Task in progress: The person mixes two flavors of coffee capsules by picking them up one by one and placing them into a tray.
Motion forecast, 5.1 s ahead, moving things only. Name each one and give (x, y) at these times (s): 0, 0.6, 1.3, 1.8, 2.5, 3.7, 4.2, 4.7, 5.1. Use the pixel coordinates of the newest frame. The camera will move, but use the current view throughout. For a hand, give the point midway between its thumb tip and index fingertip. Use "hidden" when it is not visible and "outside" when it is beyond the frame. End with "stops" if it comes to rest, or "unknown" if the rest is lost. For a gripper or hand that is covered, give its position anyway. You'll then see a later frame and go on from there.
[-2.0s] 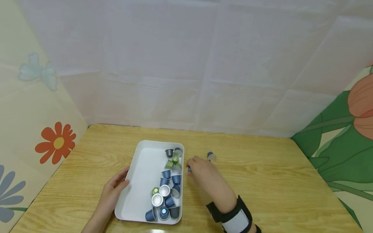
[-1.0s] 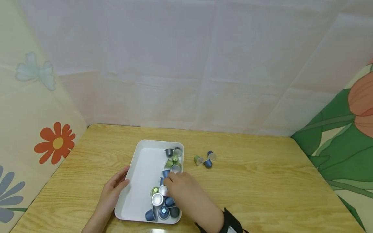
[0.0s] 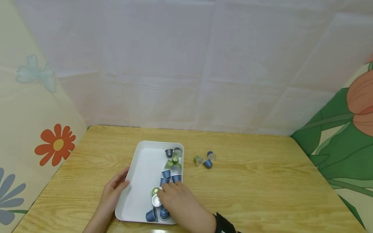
right hand: (171, 199) (170, 200) (177, 183) (188, 171) (203, 165) (210, 166) stops

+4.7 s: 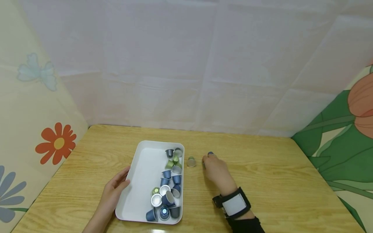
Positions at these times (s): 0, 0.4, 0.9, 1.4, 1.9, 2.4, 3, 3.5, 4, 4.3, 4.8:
blue coffee capsule: (203, 164) (202, 164) (201, 163) (189, 167) hidden hidden hidden hidden (169, 182) stops
right hand: (212, 166) (212, 166) (207, 165) (195, 169) (180, 183) (177, 187) (176, 187) (176, 186) (180, 180) (185, 174) (192, 166)

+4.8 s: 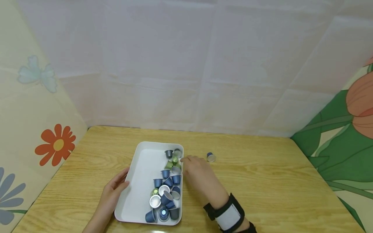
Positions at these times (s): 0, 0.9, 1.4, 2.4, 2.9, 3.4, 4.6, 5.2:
green coffee capsule: (189, 163) (188, 165) (189, 165) (191, 166) (190, 163) (185, 166) (169, 186) (165, 186)
right hand: (191, 167) (195, 167) (197, 168) (199, 165) (197, 163) (192, 166) (176, 186) (174, 186)

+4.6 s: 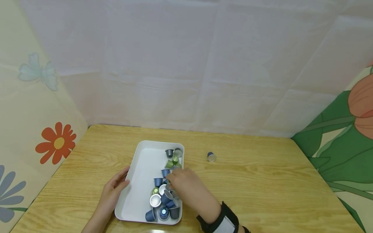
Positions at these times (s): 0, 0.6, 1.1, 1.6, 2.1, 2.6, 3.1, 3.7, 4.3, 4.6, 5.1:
dark blue coffee capsule: (211, 157) (211, 157) (211, 157) (211, 157) (211, 157) (211, 157) (209, 155) (210, 154) (210, 156) (209, 158) (198, 157)
right hand: (176, 186) (175, 185) (174, 184) (179, 175) (198, 160) (213, 156) (215, 156) (217, 157) (215, 158) (214, 159) (203, 158)

